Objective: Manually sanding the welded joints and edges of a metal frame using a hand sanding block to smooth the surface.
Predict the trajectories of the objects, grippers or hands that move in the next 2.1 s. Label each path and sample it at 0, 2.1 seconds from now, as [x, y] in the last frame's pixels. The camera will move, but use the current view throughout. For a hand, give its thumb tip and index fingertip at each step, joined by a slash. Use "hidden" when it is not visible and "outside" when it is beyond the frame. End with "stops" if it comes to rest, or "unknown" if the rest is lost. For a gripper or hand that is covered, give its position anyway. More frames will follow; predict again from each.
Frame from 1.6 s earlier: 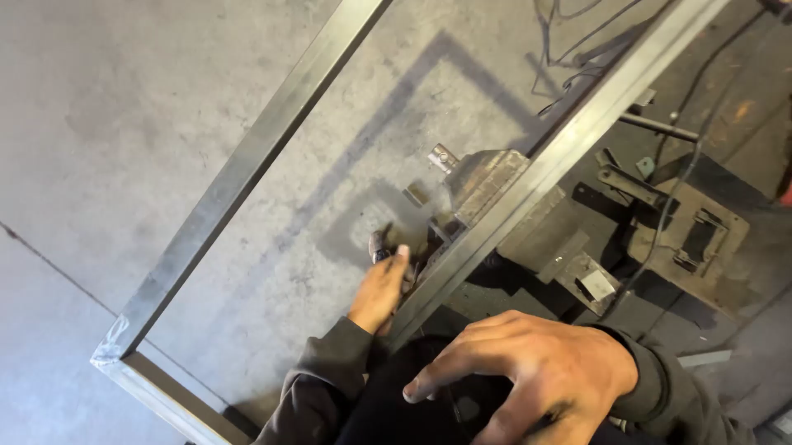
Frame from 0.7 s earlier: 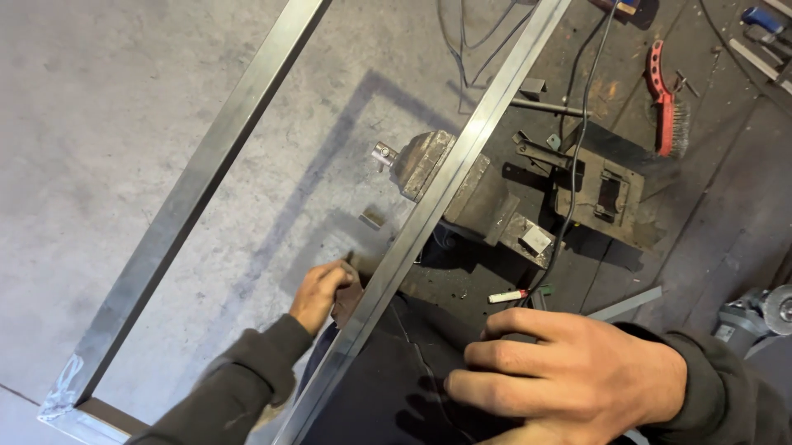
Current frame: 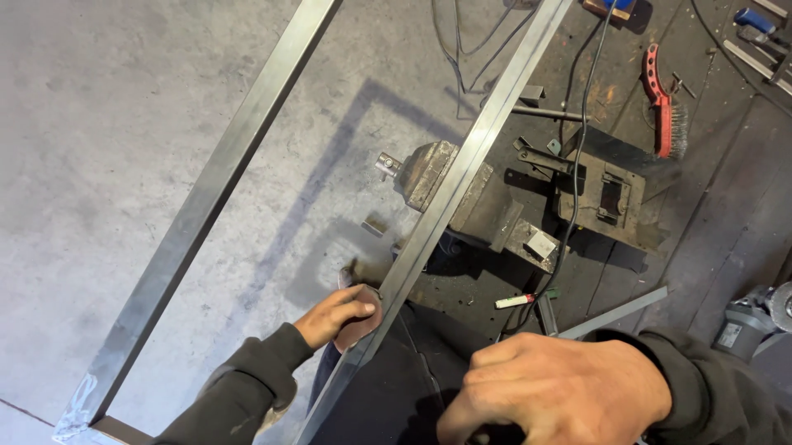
left hand: [366, 306]/[374, 313] [408, 256]/[428, 249]

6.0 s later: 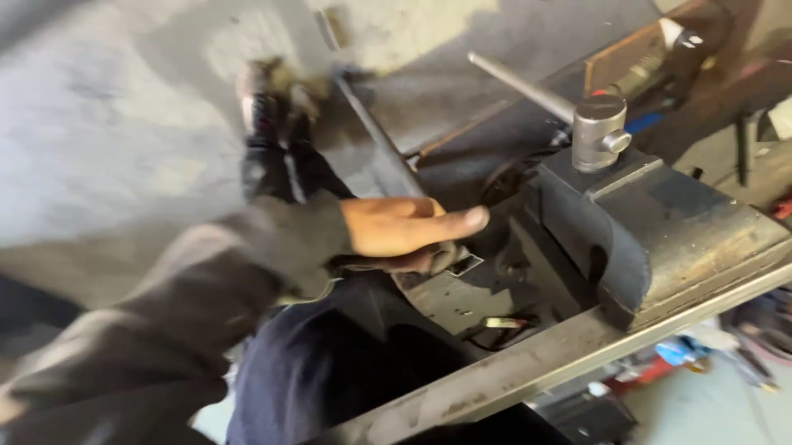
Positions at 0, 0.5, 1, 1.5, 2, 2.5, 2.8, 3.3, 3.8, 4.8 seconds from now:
folded brown sandpaper: [415, 260] [275, 136] [296, 268] [175, 409] [225, 423] [336, 440] outside outside outside outside
left hand: [471, 216]/[424, 273] [246, 67]/[313, 117] [308, 240]/[365, 222] outside/[198, 413] [261, 404]/[220, 416] [342, 434]/[328, 384] outside/[250, 428] outside/[279, 431] outside outside

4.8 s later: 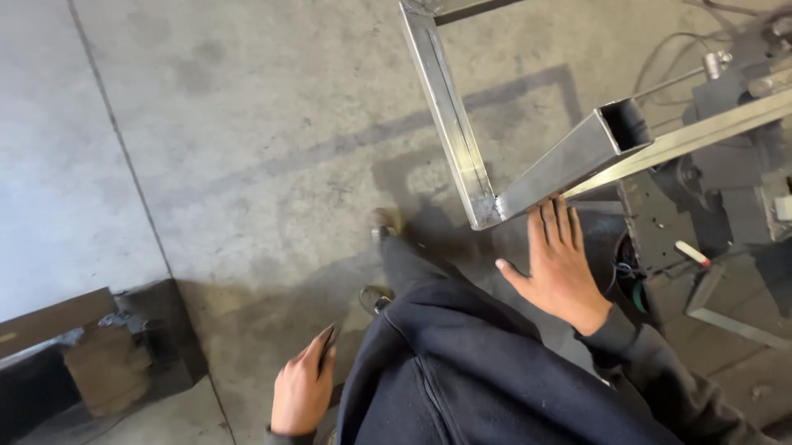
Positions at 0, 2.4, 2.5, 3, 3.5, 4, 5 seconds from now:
welded rectangular steel tube frame: [656, 151] [656, 151] [656, 151] [656, 151] [721, 125] [721, 129] [674, 173]
folded brown sandpaper: [327, 346] outside outside outside outside outside outside
steel vise handle: [674, 80] [674, 80] [674, 80] [674, 80] [620, 94] [598, 107] [756, 56]
left hand: [333, 355]/[331, 329] outside outside outside outside outside outside

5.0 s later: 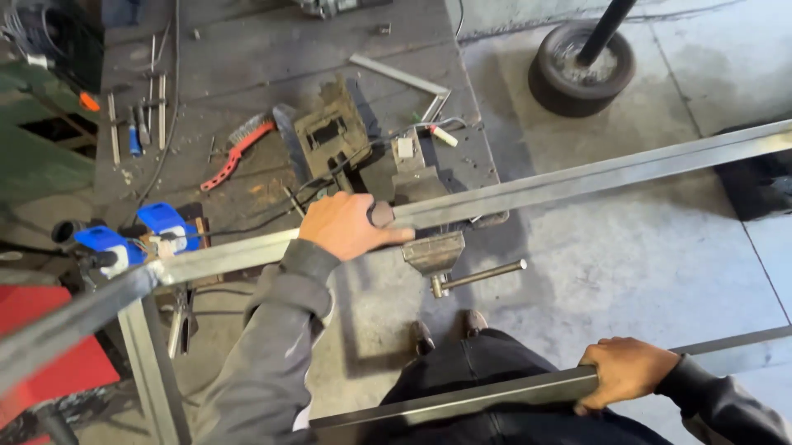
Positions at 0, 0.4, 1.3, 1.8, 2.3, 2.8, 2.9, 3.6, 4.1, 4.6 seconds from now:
welded rectangular steel tube frame: [495, 200] [484, 275] [518, 287] [500, 228] [492, 203] [496, 222] [494, 223] [489, 211] [492, 214] [485, 222]
folded brown sandpaper: [381, 215] [350, 329] outside [380, 307] [365, 244] [376, 239] [377, 240] [382, 234] [383, 225] [385, 232]
left hand: [408, 238]/[363, 230] [359, 386]/[339, 316] outside [415, 343]/[378, 327] [379, 239]/[354, 247] [391, 241]/[366, 249] [392, 240]/[370, 244] [399, 234]/[381, 236] [398, 224]/[377, 233] [400, 231]/[377, 243]
right hand: [582, 413]/[594, 400] [561, 418]/[572, 387] [645, 306]/[662, 302] [589, 252]/[614, 247] [620, 324]/[607, 286] [632, 389]/[594, 378] [631, 391]/[588, 367] [520, 295]/[526, 264] [477, 304]/[495, 274] [491, 300]/[506, 283]

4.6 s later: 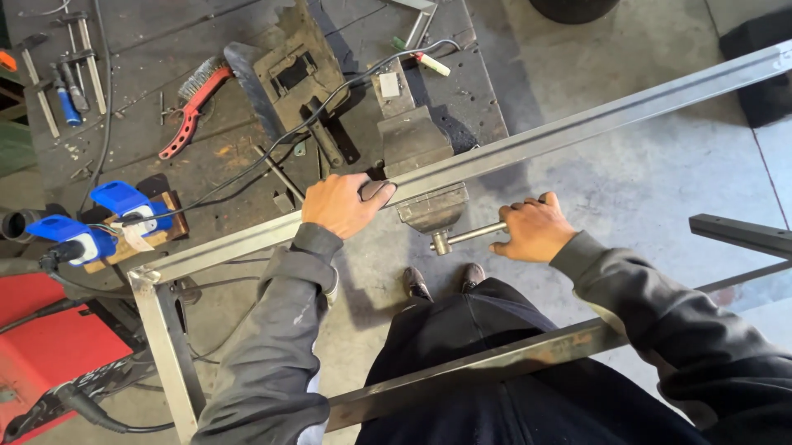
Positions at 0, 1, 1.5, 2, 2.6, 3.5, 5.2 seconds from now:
welded rectangular steel tube frame: [483, 159] [455, 182] [457, 144] stops
folded brown sandpaper: [374, 190] [378, 197] [345, 187] [417, 324] [455, 283] outside outside
steel vise handle: [485, 230] [455, 264] [446, 274] [463, 267] [387, 264] [475, 243] [435, 227]
left hand: [391, 188]/[366, 202] [394, 193]/[364, 206] [371, 180]/[352, 179] [422, 327]/[410, 322] [403, 312]/[413, 283] [480, 228]/[492, 225] [444, 239]/[439, 238]
right hand: [496, 249]/[511, 229] [458, 262]/[467, 257] [445, 269]/[444, 254] [488, 237]/[464, 243] [481, 302]/[453, 284] outside outside

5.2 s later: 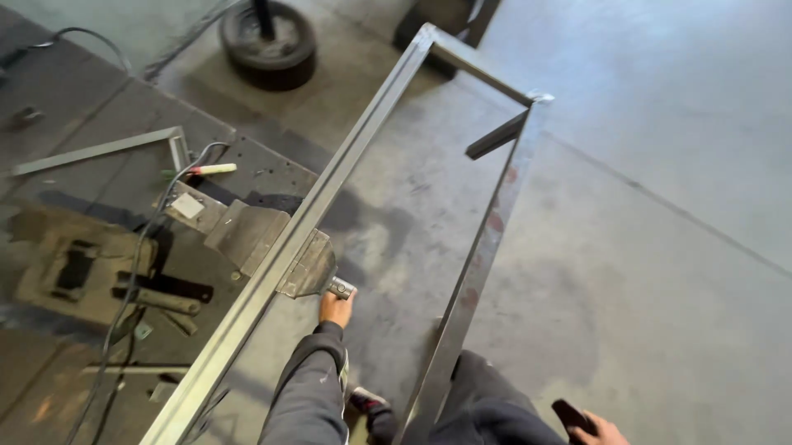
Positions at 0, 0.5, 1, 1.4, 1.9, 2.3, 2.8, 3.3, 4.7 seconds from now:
folded brown sandpaper: [572, 418] [549, 219] [570, 144] [561, 174] [578, 121] [584, 137] [578, 159] [564, 124] hidden
left hand: [354, 292]/[350, 295] [465, 293]/[442, 283] [576, 164]/[553, 134] [565, 153]/[546, 181] [598, 106]/[565, 138] [616, 126]/[569, 135] [585, 149]/[571, 164] [560, 116]/[570, 122] [532, 152]/[525, 157]
right hand: [572, 429]/[573, 420] [559, 230]/[552, 223] [574, 154]/[567, 152] [555, 90]/[534, 88] [581, 105]/[573, 106] [588, 138]/[550, 135] [583, 145]/[580, 154] [574, 126]/[547, 125] [531, 141]/[502, 146]

